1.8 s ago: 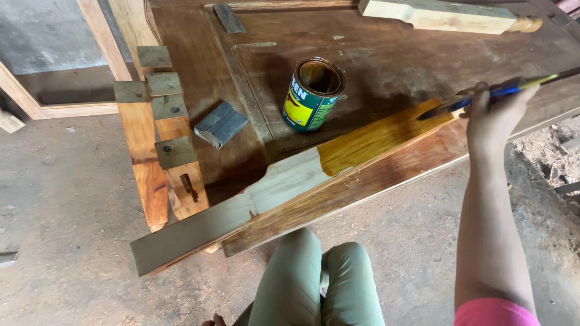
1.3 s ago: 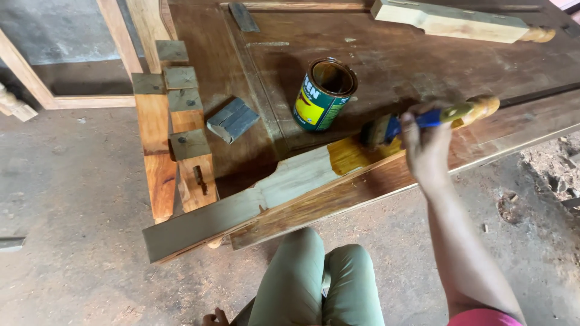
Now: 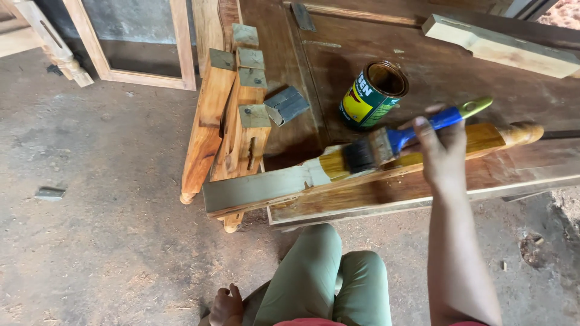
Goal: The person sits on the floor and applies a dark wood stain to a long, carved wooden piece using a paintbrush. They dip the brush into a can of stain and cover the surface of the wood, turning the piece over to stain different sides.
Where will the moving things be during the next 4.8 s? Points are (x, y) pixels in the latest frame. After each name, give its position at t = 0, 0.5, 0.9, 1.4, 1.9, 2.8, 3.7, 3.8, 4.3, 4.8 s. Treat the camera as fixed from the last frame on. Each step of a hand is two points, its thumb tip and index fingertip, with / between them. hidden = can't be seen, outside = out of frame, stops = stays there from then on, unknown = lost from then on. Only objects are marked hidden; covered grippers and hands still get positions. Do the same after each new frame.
paintbrush with blue and yellow handle: (412, 133) (405, 132) (412, 125) (443, 138) (454, 151) (343, 153) (343, 146) (370, 143) (285, 228) (396, 219)
right hand: (421, 120)/(430, 110) (413, 122)/(424, 113) (420, 114)/(432, 110) (451, 127)/(464, 126) (462, 143)/(470, 142) (331, 148)/(342, 134) (335, 145)/(343, 132) (363, 138)/(373, 128) (274, 235)/(284, 234) (397, 213)/(406, 208)

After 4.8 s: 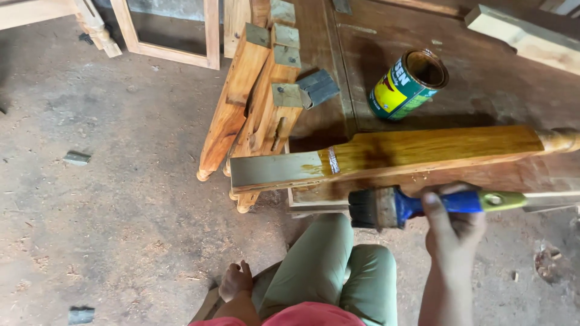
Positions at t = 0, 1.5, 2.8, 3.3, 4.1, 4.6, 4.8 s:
paintbrush with blue and yellow handle: (426, 205) (264, 148) (239, 160) (338, 120) (234, 147) (290, 121) (247, 129)
right hand: (427, 199)/(438, 194) (261, 158)/(259, 145) (225, 168)/(232, 159) (333, 124)/(332, 110) (236, 151)/(232, 146) (285, 129)/(283, 117) (244, 136)/(241, 124)

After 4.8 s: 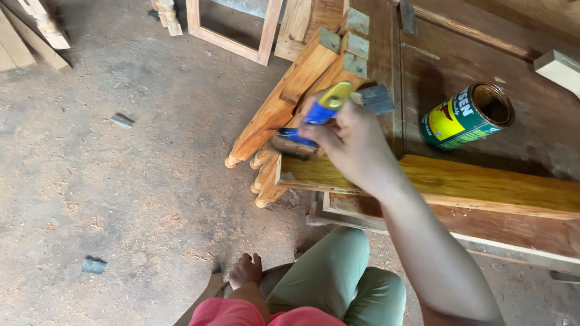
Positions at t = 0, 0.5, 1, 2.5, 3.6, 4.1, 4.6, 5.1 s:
paintbrush with blue and yellow handle: (310, 124) (338, 159) (371, 170) (473, 245) (449, 152) (286, 160) (466, 167) (412, 166)
right hand: (305, 130)/(306, 118) (332, 164)/(332, 157) (367, 178)/(365, 169) (467, 252)/(477, 245) (443, 146)/(466, 139) (289, 152)/(295, 147) (468, 157)/(488, 158) (405, 159)/(420, 154)

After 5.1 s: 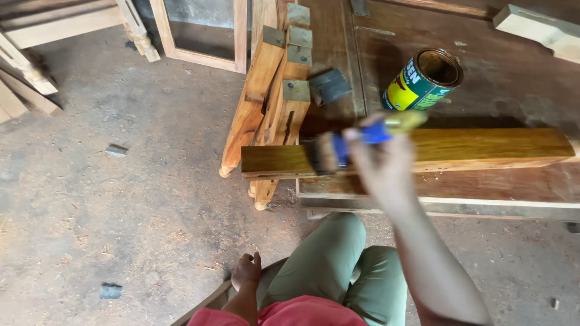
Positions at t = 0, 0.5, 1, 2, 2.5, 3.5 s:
paintbrush with blue and yellow handle: (358, 139) (347, 166) (418, 196) outside outside (326, 131)
left hand: (258, 252)/(252, 258) (224, 208)/(228, 206) (215, 195)/(225, 190) (199, 198)/(214, 190) (205, 189)/(224, 181) (212, 199)/(225, 188)
right hand: (350, 134)/(364, 126) (350, 161)/(363, 156) (421, 206)/(438, 199) outside (577, 124)/outside (319, 126)/(335, 127)

